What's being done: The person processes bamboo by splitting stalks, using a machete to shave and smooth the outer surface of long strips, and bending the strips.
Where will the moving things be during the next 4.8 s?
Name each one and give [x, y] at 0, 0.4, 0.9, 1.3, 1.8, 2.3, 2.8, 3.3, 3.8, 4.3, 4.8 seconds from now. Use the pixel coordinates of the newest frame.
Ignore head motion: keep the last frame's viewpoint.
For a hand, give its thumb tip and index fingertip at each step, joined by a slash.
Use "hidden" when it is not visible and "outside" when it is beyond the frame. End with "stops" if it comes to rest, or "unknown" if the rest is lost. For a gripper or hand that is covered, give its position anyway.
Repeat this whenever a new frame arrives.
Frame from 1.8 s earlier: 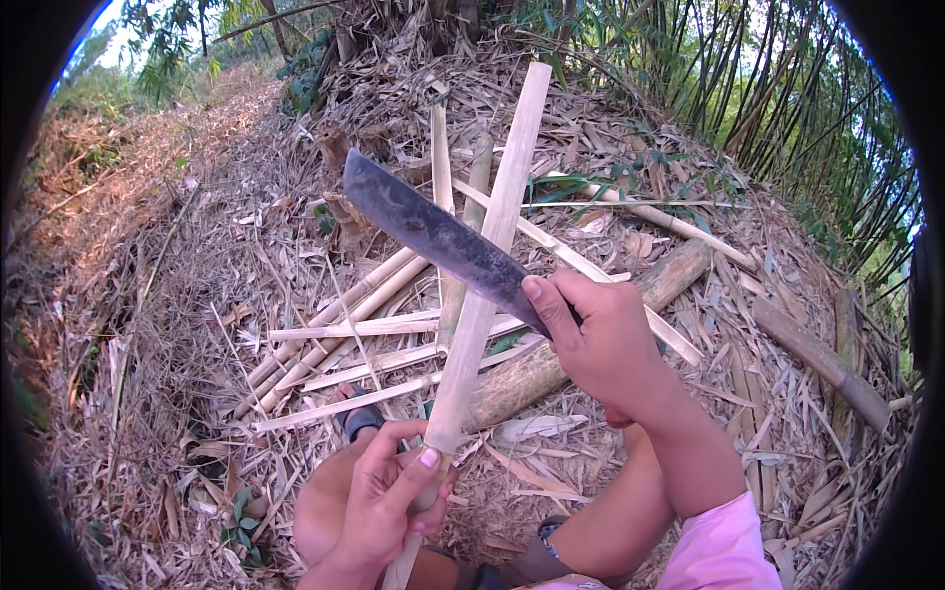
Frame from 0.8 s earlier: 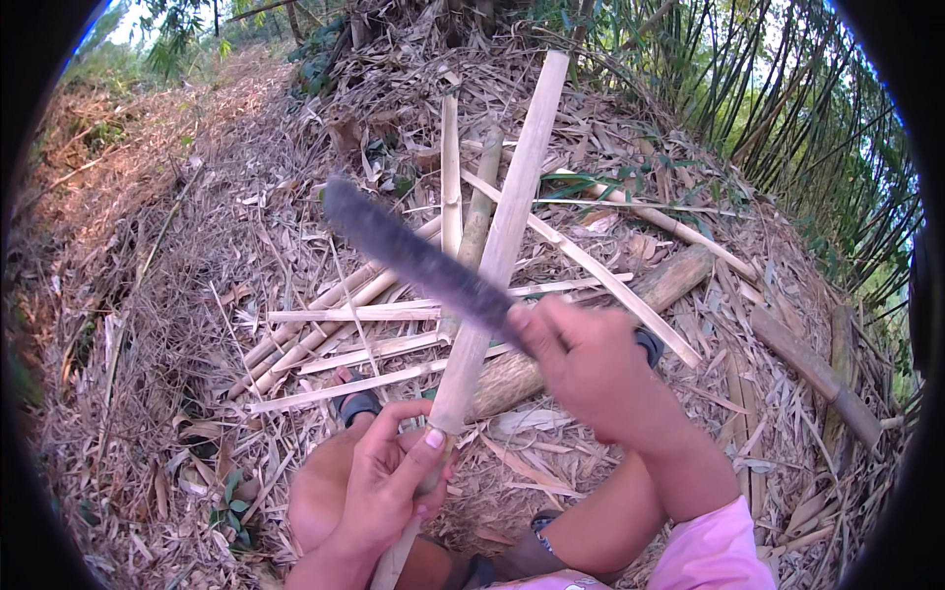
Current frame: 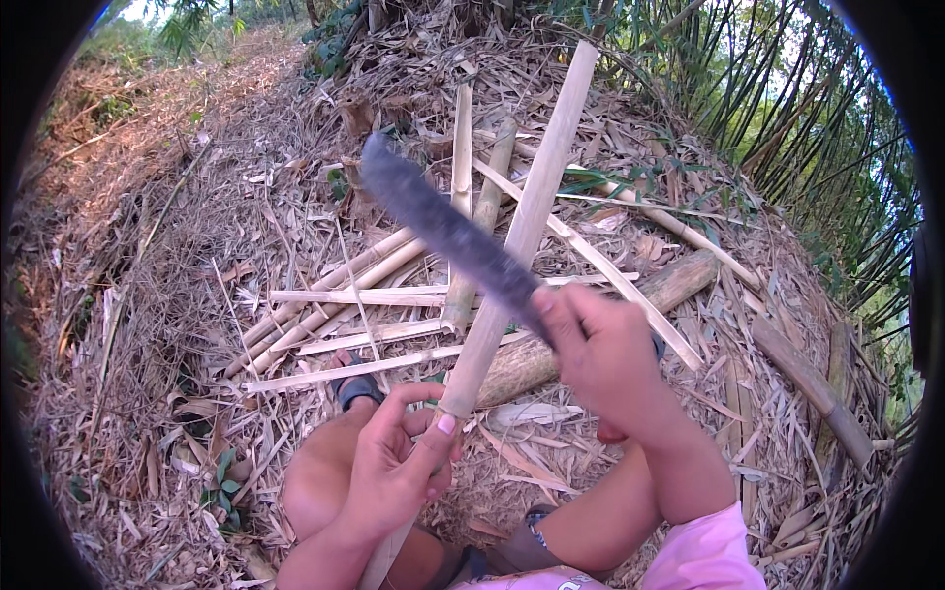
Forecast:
machete with reddish handle: [490, 265] [606, 203] [531, 230] [439, 352] [439, 350] [453, 323] [450, 334] [456, 318] [408, 423] [419, 441] [418, 443]
long flat bamboo strip: [492, 317] [526, 309] [516, 308] [497, 306] [493, 304] [498, 297] [494, 303] [493, 300] [434, 344] [442, 363] [443, 359]
left hand: [448, 420]/[447, 394] [453, 442]/[458, 411] [449, 442]/[454, 407] [438, 431]/[444, 402] [432, 435]/[440, 407] [437, 434]/[440, 406] [436, 434]/[439, 406] [432, 429]/[438, 404] [390, 404]/[421, 382] [405, 389]/[439, 395] [410, 383]/[445, 387]
right hand: [540, 303]/[555, 326] [631, 252]/[614, 287] [527, 364]/[581, 324] [543, 378]/[532, 343] [553, 383]/[530, 336] [565, 368]/[546, 321] [562, 375]/[545, 327] [563, 364]/[550, 321] [466, 437]/[492, 396] [441, 459]/[509, 403] [439, 464]/[513, 406]

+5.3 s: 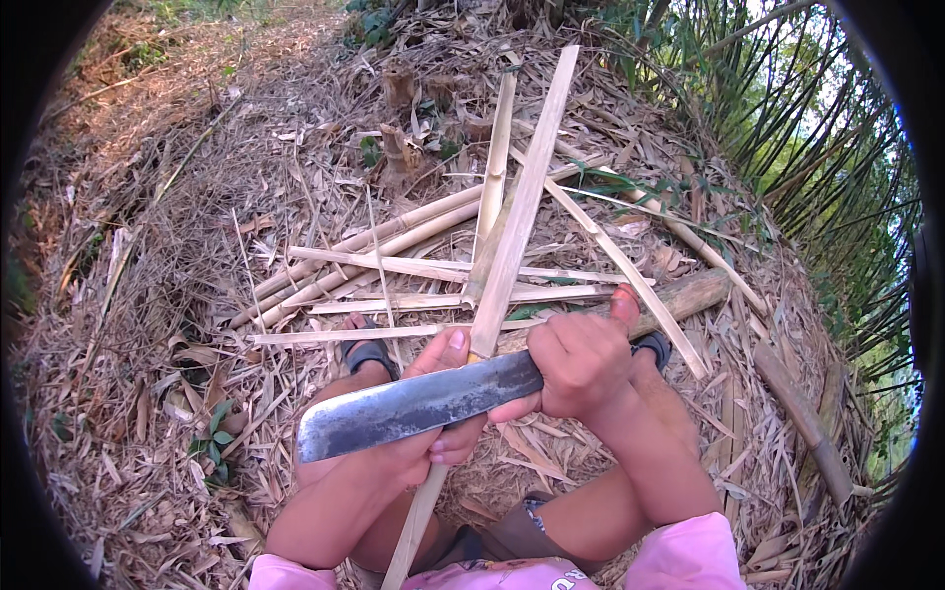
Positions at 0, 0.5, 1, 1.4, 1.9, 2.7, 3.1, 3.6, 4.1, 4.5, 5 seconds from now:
machete with reddish handle: [465, 392] [503, 278] [597, 258] [484, 334] [497, 321] [513, 286] [482, 351] [501, 320] [500, 323] [560, 209] [508, 298]
long flat bamboo strip: [486, 327] [487, 340] [530, 331] [508, 323] [487, 320] [502, 321] [500, 314] [494, 303] [497, 301] [484, 303] [505, 283]
left hand: [455, 335]/[480, 351] [457, 356]/[482, 345] [494, 378]/[515, 396] [480, 381]/[491, 411] [472, 376]/[477, 405] [490, 367]/[499, 396] [481, 367]/[489, 393] [479, 370]/[488, 392] [479, 372]/[481, 390] [470, 362]/[475, 386] [469, 349]/[495, 366]
right hand: [483, 406]/[557, 361] [543, 326]/[564, 327] [545, 291]/[554, 315] [503, 365]/[549, 357] [515, 333]/[569, 320] [518, 331]/[573, 319] [500, 360]/[554, 339] [527, 324]/[575, 319] [519, 339]/[569, 327] [565, 244]/[607, 264] [524, 323]/[581, 310]

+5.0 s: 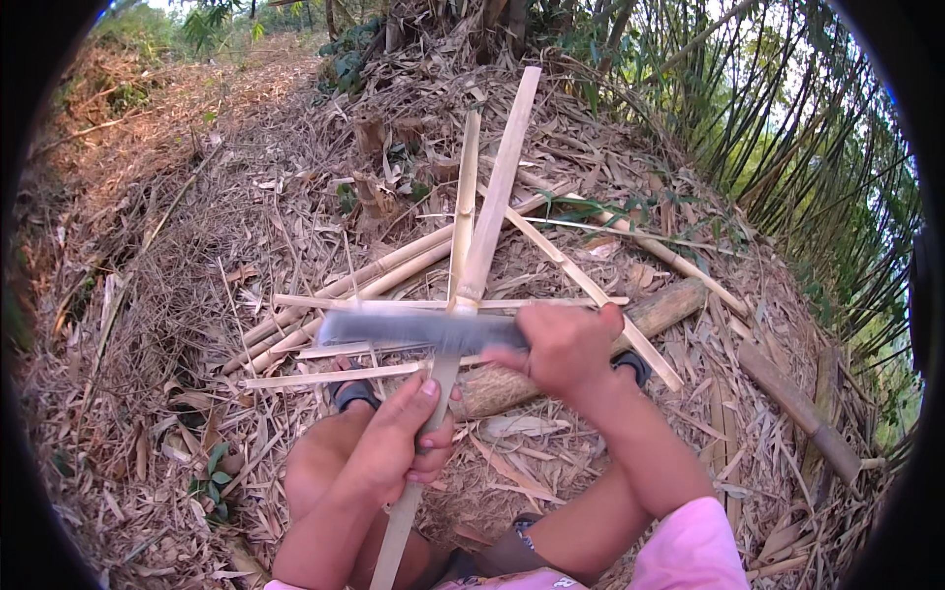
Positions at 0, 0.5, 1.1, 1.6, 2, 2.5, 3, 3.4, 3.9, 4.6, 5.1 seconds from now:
machete with reddish handle: [465, 332] [487, 261] [543, 277] [553, 278] [546, 276] [548, 273] [566, 245] [622, 240] [425, 414] [424, 445] [439, 357]
long flat bamboo strip: [459, 319] [460, 316] [496, 306] [501, 319] [495, 310] [491, 306] [497, 262] [423, 337] [413, 366] [438, 382] [431, 381]
left hand: [431, 381]/[457, 394] [424, 393]/[449, 410] [288, 452]/[292, 462] [129, 480]/[133, 458] [170, 459]/[176, 441] [65, 243]/[125, 136] [512, 242]/[503, 261] [433, 285]/[448, 302] [388, 389]/[417, 390] [410, 415]/[438, 409] [407, 426]/[437, 421]
right hand: [481, 353]/[536, 336] [515, 299]/[541, 324] [495, 303]/[499, 324] [506, 301]/[517, 319] [494, 303]/[501, 318] [498, 286]/[490, 304] [538, 230]/[505, 253] [605, 250]/[558, 267] [446, 435]/[495, 398] [433, 462]/[482, 414] [455, 378]/[507, 353]

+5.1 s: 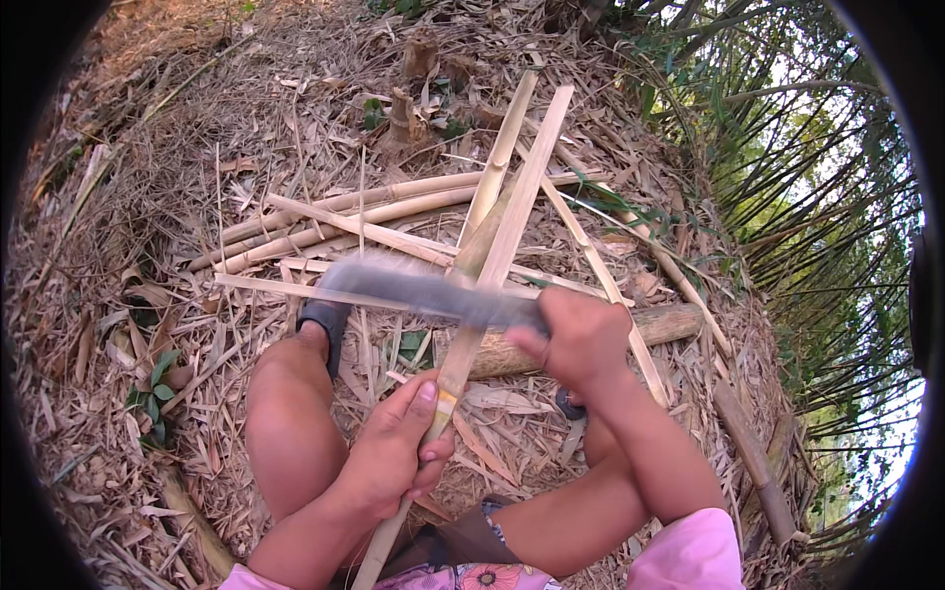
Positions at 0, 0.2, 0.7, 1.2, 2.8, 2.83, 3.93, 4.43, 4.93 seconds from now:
machete with reddish handle: [480, 307] [575, 223] [541, 267] [582, 227] [419, 437] [423, 432] [508, 284] [533, 269] [602, 209]
long flat bamboo strip: [470, 333] [502, 339] [513, 308] [512, 326] [453, 299] [453, 300] [473, 327] [476, 342] [459, 372]
left hand: [430, 383]/[460, 383] [455, 404]/[481, 401] [447, 410]/[472, 411] [424, 463]/[443, 461] [393, 400]/[425, 416] [396, 399]/[427, 417] [402, 459]/[421, 473] [394, 493]/[414, 505] [369, 525]/[387, 535]
right hand: [498, 337]/[553, 322] [581, 265]/[608, 282] [558, 305]/[594, 302] [582, 261]/[605, 278] [439, 452]/[507, 406] [442, 451]/[509, 404] [541, 313]/[576, 317] [564, 287]/[587, 297] [613, 229]/[603, 267]

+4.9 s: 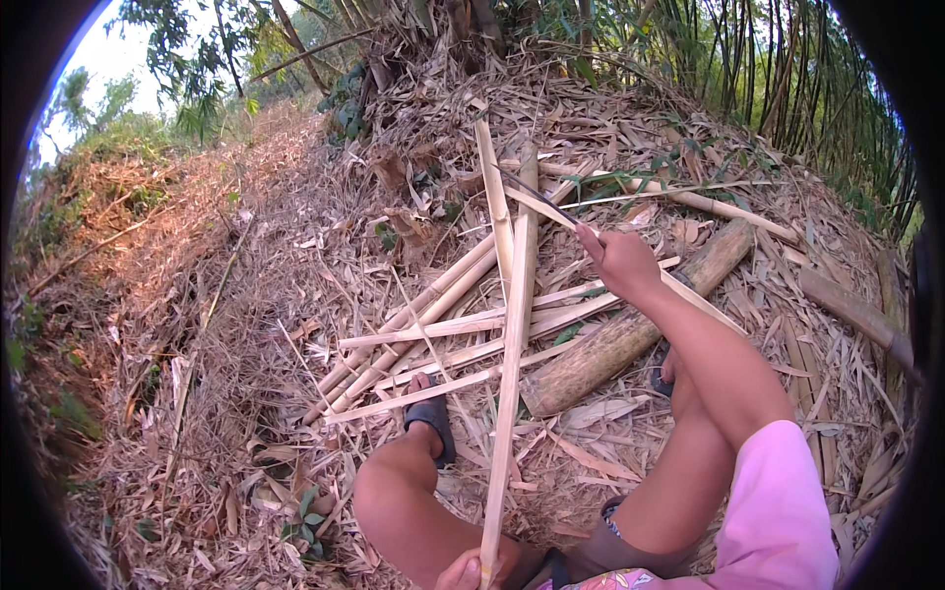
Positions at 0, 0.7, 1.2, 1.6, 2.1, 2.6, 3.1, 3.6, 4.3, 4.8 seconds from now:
machete with reddish handle: [561, 215] [522, 314] [473, 445] [489, 438] [510, 388] [503, 381] [550, 287] [536, 322] [533, 304] [511, 296]
long flat bamboo strip: [505, 413] [492, 398] [489, 405] [491, 397] [479, 418] [500, 427] [513, 442] [511, 438] [508, 436] [467, 392]
left hand: [470, 555]/[492, 561] [502, 448]/[507, 438] [492, 454]/[506, 484] [493, 461]/[517, 465] [481, 484]/[502, 486] [502, 498]/[521, 501] [502, 539]/[520, 543] [491, 549]/[512, 554] [493, 542]/[512, 545] [455, 462]/[484, 459]
right hand: [576, 226]/[599, 258] [539, 334]/[559, 346] [488, 456]/[531, 416] [501, 447]/[541, 396] [520, 397]/[565, 354] [518, 381]/[559, 350] [560, 296]/[596, 286] [555, 308]/[595, 299] [554, 293]/[591, 293] [534, 305]/[568, 316]

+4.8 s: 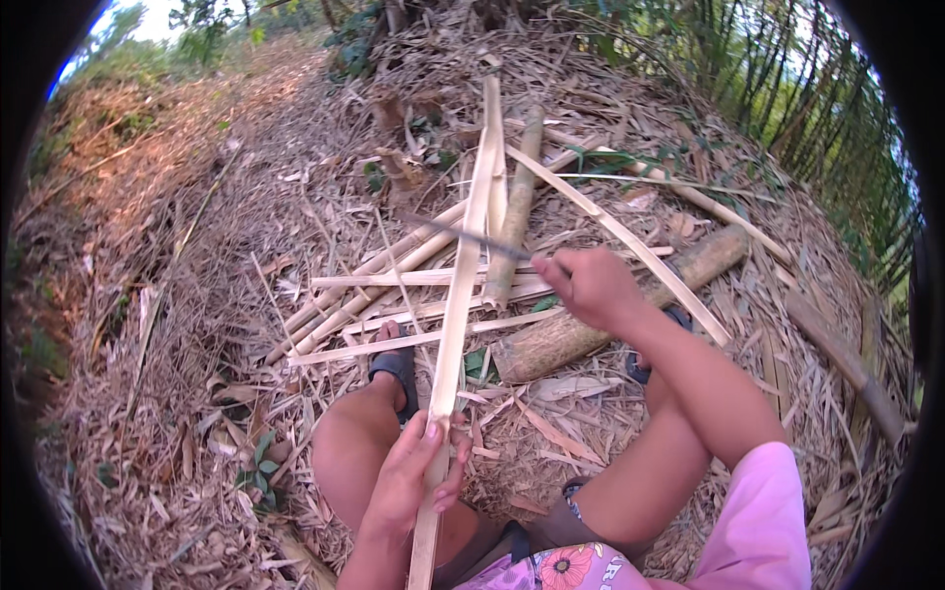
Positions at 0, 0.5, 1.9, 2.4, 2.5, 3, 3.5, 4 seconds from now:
machete with reddish handle: [509, 251] [414, 387] [484, 319] [511, 251] [491, 317] [577, 196] [532, 211] [439, 338]
long flat bamboo strip: [450, 347] [434, 355] [444, 364] [459, 383] [459, 377] [491, 401] [429, 368] [436, 336]
left hand: [430, 422]/[459, 422] [417, 399]/[449, 405] [430, 442]/[457, 454] [429, 473]/[454, 486] [434, 473]/[458, 484] [444, 517]/[466, 529] [418, 426]/[443, 435] [415, 392]/[449, 397]
right hand: [534, 264]/[564, 283] [452, 405]/[496, 400] [505, 336]/[552, 303] [522, 275]/[561, 269] [516, 303]/[556, 285] [586, 222]/[610, 243] [554, 240]/[564, 286] [470, 369]/[513, 359]

